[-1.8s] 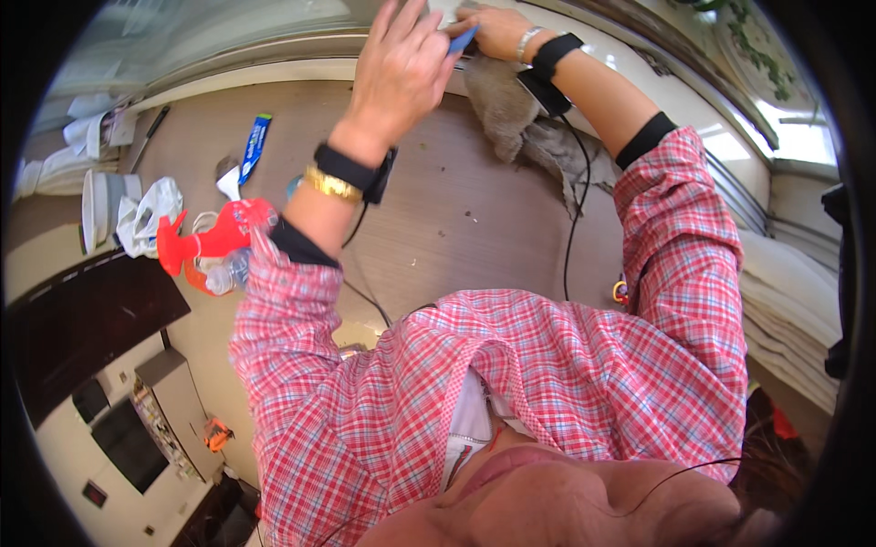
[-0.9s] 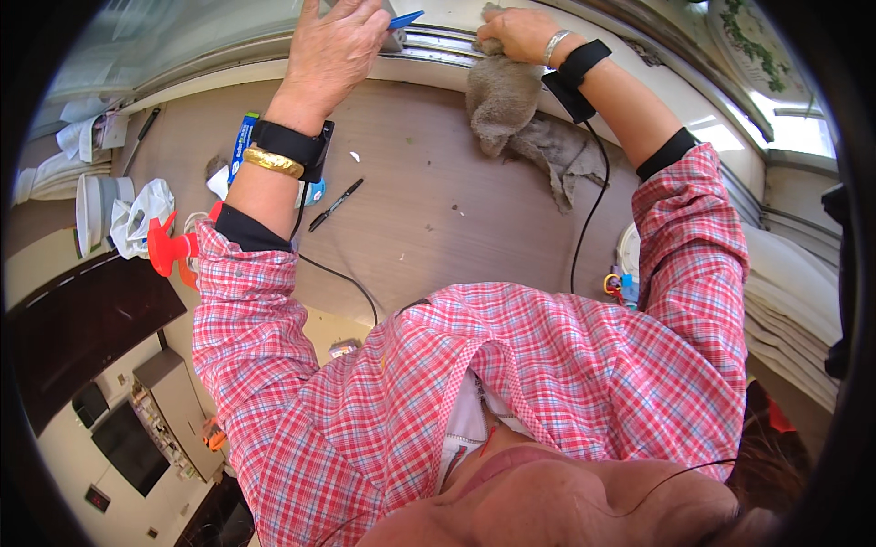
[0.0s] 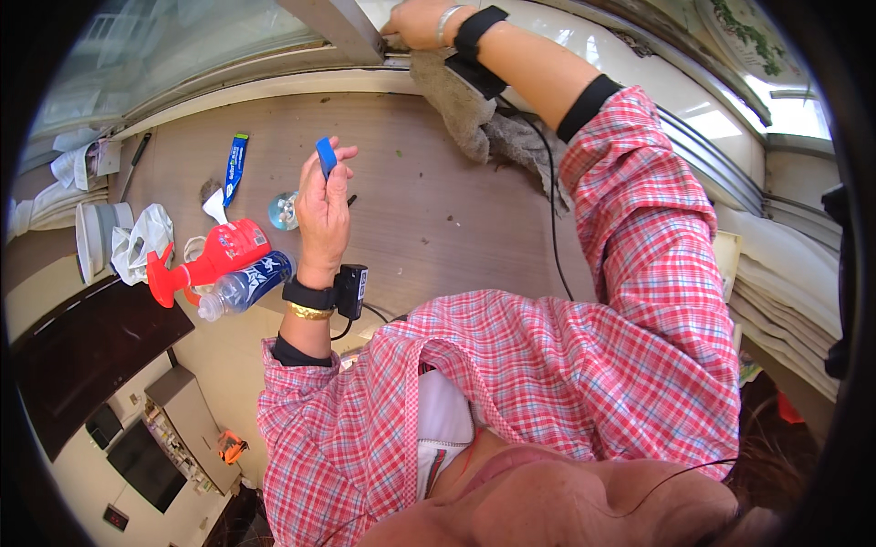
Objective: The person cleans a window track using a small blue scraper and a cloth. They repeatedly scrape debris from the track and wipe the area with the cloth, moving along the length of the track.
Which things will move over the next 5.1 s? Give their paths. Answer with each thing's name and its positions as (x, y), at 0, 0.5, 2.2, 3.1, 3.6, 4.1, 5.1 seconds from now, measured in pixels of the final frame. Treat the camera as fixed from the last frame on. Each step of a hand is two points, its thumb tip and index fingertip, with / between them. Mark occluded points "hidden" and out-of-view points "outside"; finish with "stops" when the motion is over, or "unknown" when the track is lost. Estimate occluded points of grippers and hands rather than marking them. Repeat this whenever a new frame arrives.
small blue scraper: (326, 157) (313, 216) (340, 238) (359, 235) (362, 224) (351, 239) (371, 256)
grey-brown cloth: (472, 116) (529, 118) (506, 144) (490, 142) (498, 121) (522, 121) (531, 137)
left hand: (340, 164)/(346, 149) (325, 221)/(334, 206) (352, 246)/(364, 236) (369, 246)/(377, 236) (371, 240)/(380, 229) (362, 257)/(370, 246) (381, 266)/(389, 258)
right hand: (398, 40)/(405, 38) (549, 46)/(515, 42) (405, 47)/(410, 44) (432, 61)/(396, 55) (432, 55)/(408, 52) (498, 66)/(470, 58) (518, 50)/(490, 50)

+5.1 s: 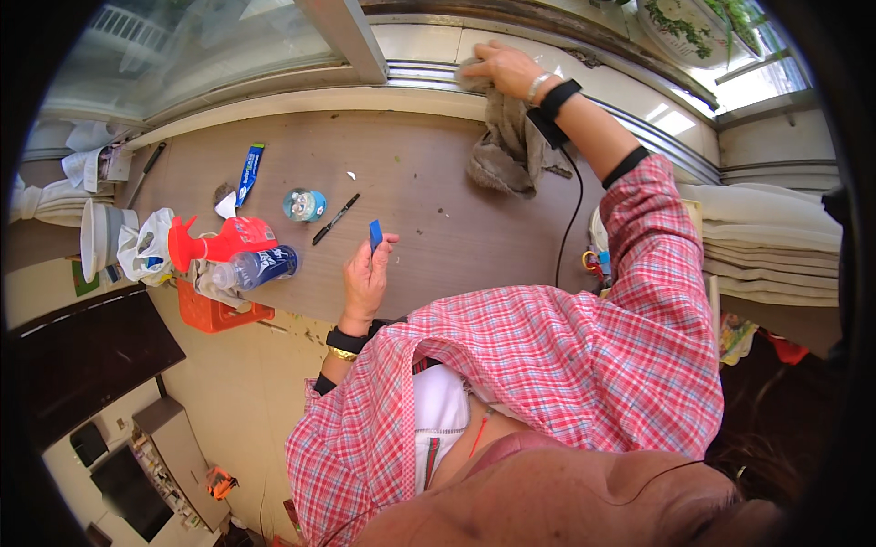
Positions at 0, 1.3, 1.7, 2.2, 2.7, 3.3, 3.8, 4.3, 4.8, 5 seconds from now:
small blue scraper: (375, 237) (385, 232) (385, 233) (393, 243) (397, 238) (366, 206) (475, 74) (447, 56) (449, 142) (434, 142)
grey-brown cloth: (506, 144) (466, 150) (465, 151) (497, 134) (489, 141) (461, 154) (444, 155) (436, 160) (410, 144) (410, 130)
left hand: (384, 244)/(391, 240) (392, 238)/(399, 237) (393, 238)/(400, 238) (400, 248)/(404, 246) (405, 245)/(409, 243) (362, 193)/(371, 178) (409, 135)/(392, 119) (416, 156)/(397, 143) (399, 109)/(387, 105) (407, 99)/(392, 96)
right hand: (491, 72)/(470, 73) (394, 57)/(394, 58) (403, 65)/(404, 65) (529, 64)/(521, 61) (460, 68)/(458, 67) (409, 211)/(380, 182) (480, 78)/(480, 65) (464, 62)/(464, 62) (465, 148)/(458, 136) (449, 155)/(444, 139)

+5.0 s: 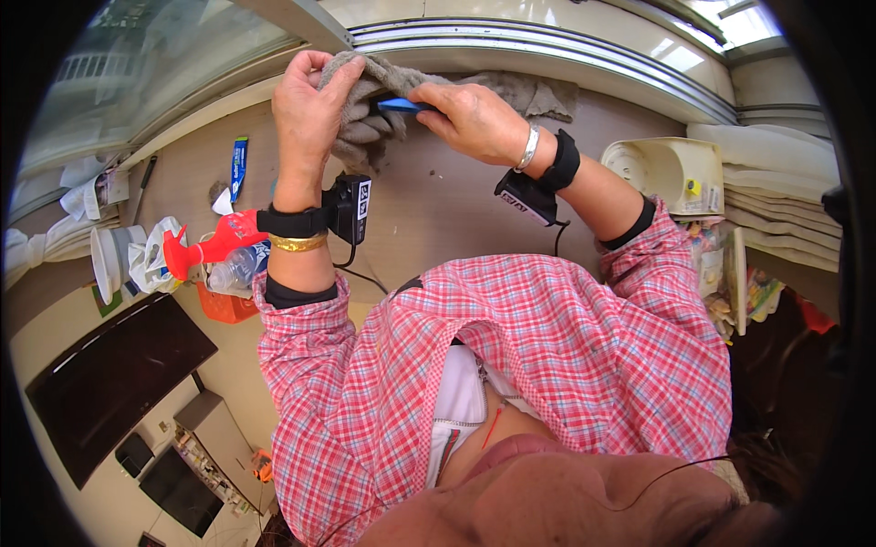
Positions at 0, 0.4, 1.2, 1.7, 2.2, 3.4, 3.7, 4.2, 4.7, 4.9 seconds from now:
small blue scraper: (404, 105) (495, 80) hidden hidden hidden hidden hidden hidden hidden hidden
grey-brown cloth: (372, 98) (455, 94) (550, 96) (508, 94) (460, 88) (422, 77) (435, 97) (414, 93) (420, 88) (428, 92)
left hand: (363, 66)/(348, 67) (464, 87)/(456, 76) (542, 58)/(538, 69) (487, 52)/(491, 56) (424, 45)/(431, 48) (404, 46)/(398, 46) (415, 69)/(415, 70) (360, 43)/(362, 45) (376, 42)/(356, 36) (397, 50)/(392, 45)
right hand: (422, 116)/(415, 99) (490, 86)/(485, 70) (572, 48)/(571, 44) (532, 40)/(524, 30) (451, 29)/(444, 24) (378, 26)/(373, 26) (430, 32)/(423, 29) (352, 36)/(350, 35) (355, 33)/(354, 34) (375, 25)/(374, 24)

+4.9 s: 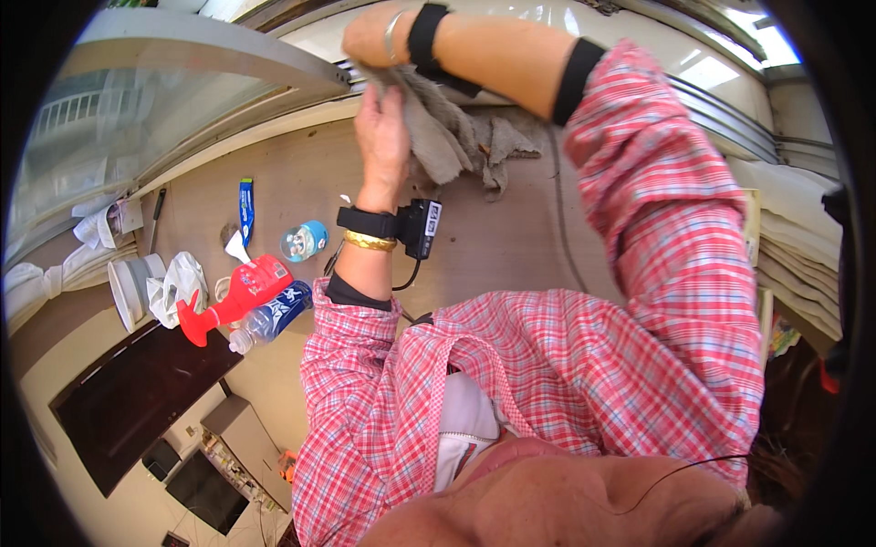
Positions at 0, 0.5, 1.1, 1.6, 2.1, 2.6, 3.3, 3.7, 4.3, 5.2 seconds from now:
grey-brown cloth: (441, 130) (437, 131) (431, 140) (435, 144) (427, 145) (469, 136) (567, 113) (486, 120) (438, 136) (466, 131)
left hand: (400, 87)/(396, 76) (405, 104)/(393, 90) (401, 116)/(384, 99) (420, 138)/(404, 119) (402, 130)/(389, 111) (457, 136)/(445, 114) (569, 117)/(556, 94) (470, 102)/(458, 84) (403, 97)/(402, 85) (449, 111)/(438, 95)
right hand: (374, 50)/(372, 49) (409, 51)/(407, 50) (388, 76)/(385, 73) (400, 85)/(391, 83) (390, 81)/(379, 75) (454, 61)/(446, 54) (597, 48)/(599, 49) (502, 52)/(508, 43) (401, 46)/(408, 47) (445, 41)/(443, 39)

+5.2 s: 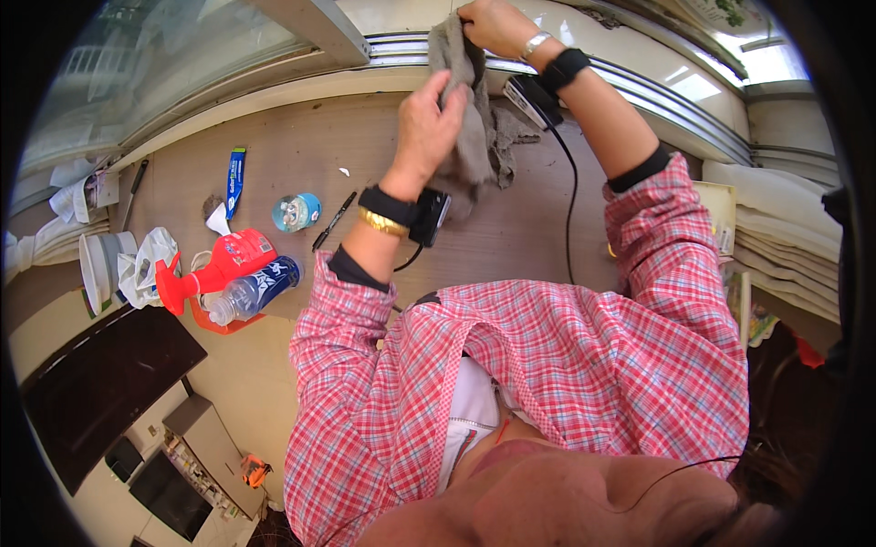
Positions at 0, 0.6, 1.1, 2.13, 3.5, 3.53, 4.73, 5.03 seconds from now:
grey-brown cloth: (472, 116) (488, 107) (489, 113) (454, 110) (497, 101) (497, 101) (467, 78) (482, 102)
left hand: (464, 91)/(454, 78) (482, 94)/(473, 80) (478, 83)/(468, 72) (400, 56)/(391, 52) (426, 54)/(418, 46) (427, 55)/(419, 46) (476, 134)/(481, 101) (466, 126)/(460, 93)
right hand: (460, 34)/(457, 32) (486, 25)/(489, 30) (482, 43)/(477, 36) (392, 23)/(391, 23) outside outside (451, 30)/(436, 29) (477, 33)/(483, 31)

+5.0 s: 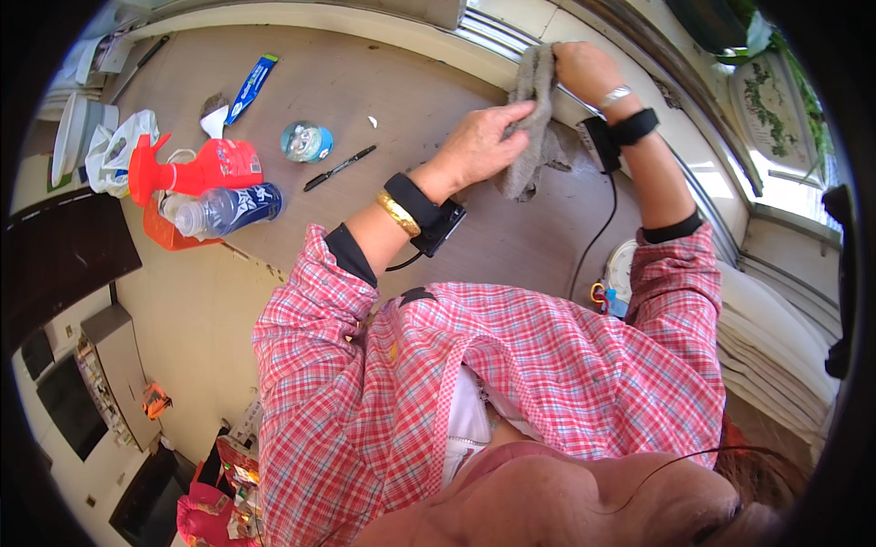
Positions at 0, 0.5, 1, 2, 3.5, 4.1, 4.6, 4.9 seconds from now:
small blue scraper: hidden hidden hidden (535, 59) (453, 4) (518, 35) (604, 100) (609, 90)
grey-brown cloth: (531, 120) (499, 102) (487, 107) (439, 136) stops
left hand: (523, 136)/(528, 106) (498, 93)/(492, 65) (488, 68)/(477, 47) outside outside outside (397, 124)/(388, 95) (387, 120)/(386, 119)
right hand: (561, 60)/(564, 61) (505, 26)/(503, 32) (463, 13)/(466, 17) (552, 71)/(542, 62) (473, 16)/(467, 17) (543, 51)/(534, 45) (619, 108)/(617, 101) (620, 90)/(617, 88)

